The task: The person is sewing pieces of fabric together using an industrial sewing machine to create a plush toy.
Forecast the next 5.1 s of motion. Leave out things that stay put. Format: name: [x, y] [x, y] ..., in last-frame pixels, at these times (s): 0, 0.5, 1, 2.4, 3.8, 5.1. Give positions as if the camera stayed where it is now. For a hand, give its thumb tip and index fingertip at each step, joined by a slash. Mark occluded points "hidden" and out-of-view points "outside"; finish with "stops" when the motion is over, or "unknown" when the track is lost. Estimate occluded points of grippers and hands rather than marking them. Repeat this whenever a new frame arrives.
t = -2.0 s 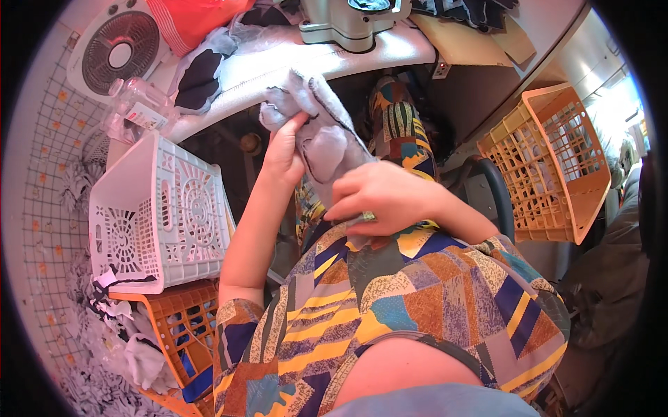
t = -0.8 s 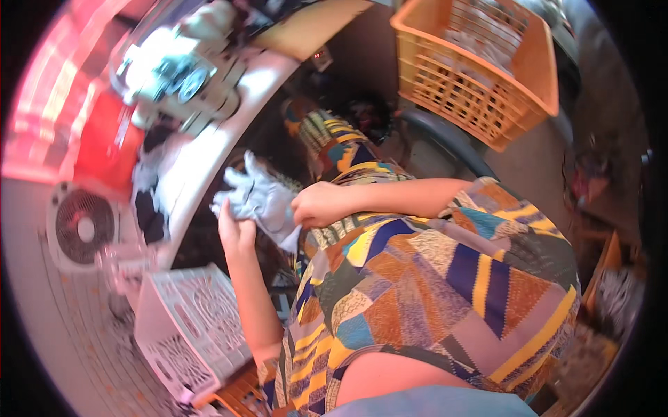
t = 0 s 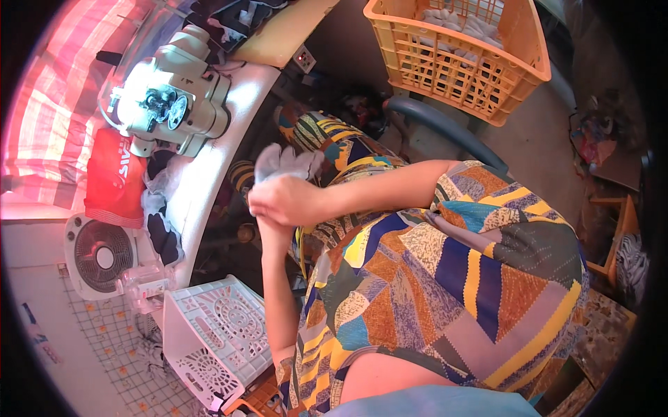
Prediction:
sewn gray fleece glove: [284, 167] [232, 186] [237, 175] [308, 137] [512, 55] hidden
left hand: [291, 200]/[287, 179] [218, 156]/[203, 129] [224, 130]/[224, 114] [287, 153]/[299, 148] [281, 203]/[284, 198] [159, 255]/[161, 252]
right hand: [258, 211]/[260, 207] [266, 252]/[266, 247] [273, 272]/[274, 269] [335, 78]/[320, 77] [512, 66]/[511, 72] outside

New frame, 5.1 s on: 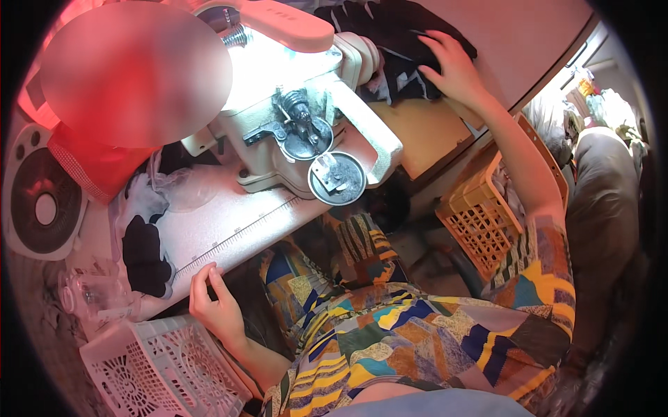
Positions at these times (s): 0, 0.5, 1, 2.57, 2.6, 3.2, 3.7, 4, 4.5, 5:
large black and gray fleece piece with a hole: [444, 44] [488, 33] [413, 234] [301, 307] [301, 307] [301, 307] [301, 307] [301, 307] [319, 291] [303, 272]
small rounded black and gray fleece piece: hidden hidden hidden [141, 274] [146, 276] [153, 270] [254, 230] [299, 275] [358, 252] [355, 263]
wispy white fleece scrap: [141, 198] [141, 198] [141, 198] [141, 198] [141, 198] [140, 181] [137, 192] stops
left hand: [211, 271]/[210, 266] [287, 255]/[289, 249] [383, 223]/[391, 209] [113, 285]/[110, 274] [119, 279]/[117, 268] [132, 294]/[133, 274] [256, 263]/[242, 248] [293, 277]/[286, 268] [293, 288]/[283, 285] [279, 285]/[275, 280]
right hand: [424, 66]/[423, 39] [526, 17]/[513, 6] [422, 259]/[426, 235] [230, 303]/[206, 287] [216, 301]/[192, 280] [156, 220]/[165, 214] [269, 222]/[263, 203] [296, 272]/[279, 248] [329, 247]/[328, 250] [336, 237]/[334, 239]

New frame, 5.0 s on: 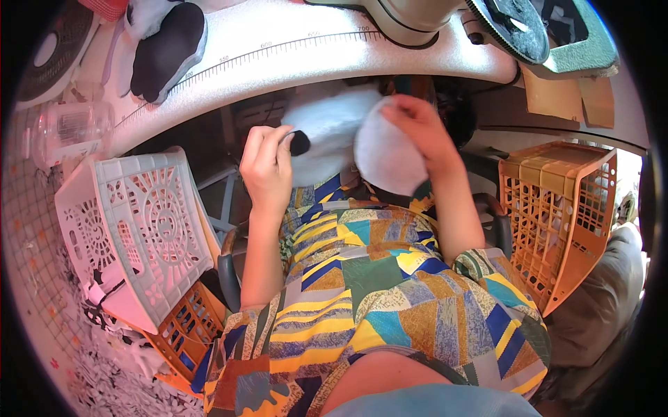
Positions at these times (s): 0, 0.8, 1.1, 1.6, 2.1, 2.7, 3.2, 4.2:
large black and gray fleece piece with a hole: [326, 133] [369, 118] [368, 109] [372, 111] [374, 110] [428, 108] outside outside
small rounded black and gray fleece piece: [390, 151] [421, 220] [384, 219] [394, 217] [389, 216] [386, 108] [414, 29] outside
left hand: [289, 139]/[288, 131] [360, 137]/[372, 138] [360, 148]/[375, 146] [367, 157]/[382, 150] [379, 171]/[383, 150] [396, 67]/[405, 53] outside outside
right hand: [383, 111]/[379, 112] [388, 180]/[387, 176] [381, 169]/[386, 156] [388, 170]/[396, 159] [386, 172]/[396, 162] [421, 82]/[432, 46] [487, 11]/outside [523, 4]/outside

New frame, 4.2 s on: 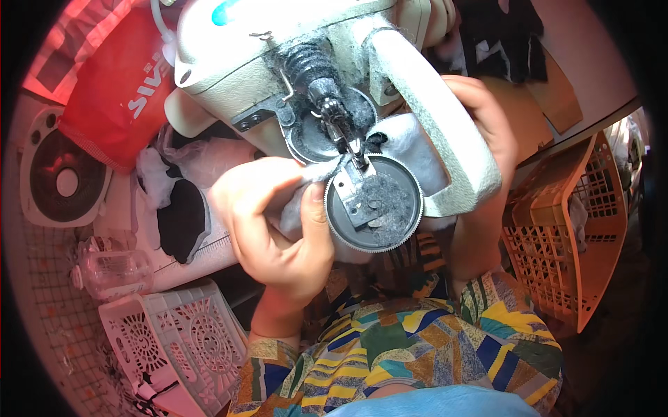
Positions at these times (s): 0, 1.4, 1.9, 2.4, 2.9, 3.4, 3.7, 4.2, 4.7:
large black and gray fleece piece with a hole: [409, 151] [305, 222] [295, 205] [322, 179] [310, 220] [320, 234] [337, 257] [279, 153] [304, 149]
small rounded black and gray fleece piece: [303, 208] [334, 236] [335, 230] [335, 226] [336, 226] [339, 206] [357, 209] [338, 227] [335, 227]
left hand: [320, 180]/[291, 172] [317, 177]/[306, 174] [334, 179]/[328, 170] [337, 178]/[313, 167] [304, 177]/[296, 173] [317, 192]/[341, 164] [330, 196]/[339, 189] [352, 183]/[324, 165] [346, 155]/[301, 147]
right hand: [426, 120]/[434, 86] [311, 286]/[323, 282] [319, 278]/[324, 260] [319, 276]/[325, 254] [321, 273]/[328, 253] [330, 245]/[338, 221] [358, 237]/[368, 213] [313, 266]/[328, 263] [308, 270]/[321, 263]

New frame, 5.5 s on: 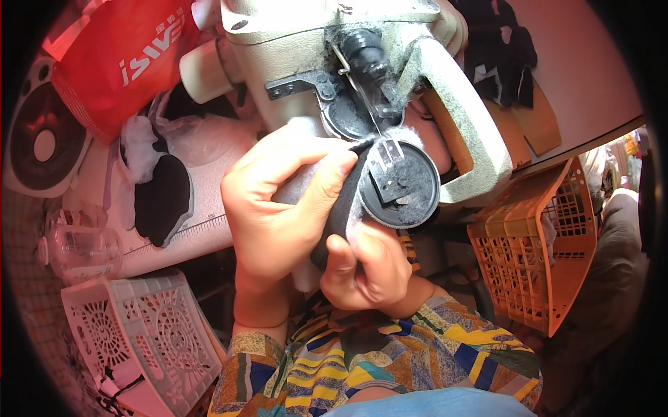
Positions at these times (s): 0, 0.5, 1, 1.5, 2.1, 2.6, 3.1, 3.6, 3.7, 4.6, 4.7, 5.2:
large black and gray fleece piece with a hole: [303, 179] [305, 242] [294, 160] [330, 157] [308, 183] [315, 171] [335, 153] [284, 130] [301, 134] [313, 173] [314, 173] [313, 186]
small rounded black and gray fleece piece: [347, 206] [349, 210] [369, 220] [350, 216] [348, 211] [362, 215] [340, 214] [343, 215] [344, 213] [351, 198] [352, 196] [350, 191]
left hand: [343, 160]/[337, 154] [280, 135]/[360, 178] [355, 183]/[344, 187] [309, 162]/[313, 144] [343, 157]/[340, 156] [349, 226]/[348, 214] [346, 185]/[325, 186] [318, 158]/[317, 145] [314, 163]/[309, 143] [349, 153]/[354, 151] [350, 152]/[355, 151] [337, 227]/[335, 216]
right hand: [320, 243]/[337, 227] [339, 224]/[351, 199] [344, 245]/[356, 236] [306, 250]/[331, 252] [310, 239]/[335, 229] [369, 222]/[387, 219] [316, 250]/[320, 247] [313, 249]/[327, 248] [315, 250]/[329, 247] [322, 231]/[339, 212] [324, 230]/[339, 208] [348, 223]/[368, 208]

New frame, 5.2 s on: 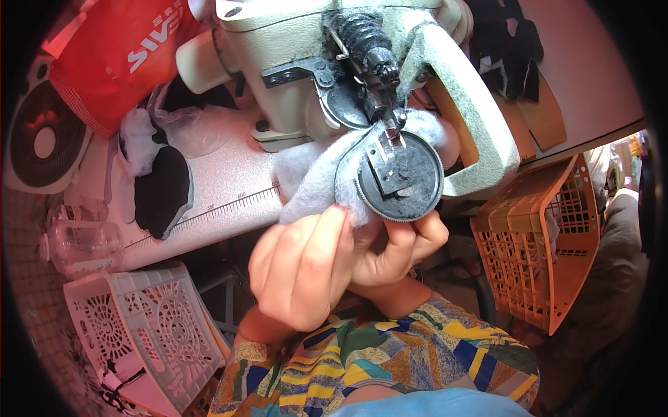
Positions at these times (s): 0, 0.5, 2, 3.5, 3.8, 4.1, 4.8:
large black and gray fleece piece with a hole: [311, 177] [313, 161] [309, 166] [308, 154] [317, 149] [318, 139] [318, 174]
small rounded black and gray fleece piece: [350, 182] [351, 190] [356, 189] [354, 190] [347, 178] [351, 164] [327, 159]
left hand: [336, 219]/[333, 209] [317, 198]/[326, 187] [350, 153]/[347, 136] [317, 162]/[311, 155] [316, 162]/[315, 149] [312, 157]/[305, 151] [312, 151]/[304, 169]
right hand: [347, 216]/[368, 200] [358, 208]/[371, 195] [319, 236]/[337, 218] [309, 235]/[327, 235] [319, 205]/[327, 184] [316, 200]/[335, 182] [370, 192]/[347, 168]

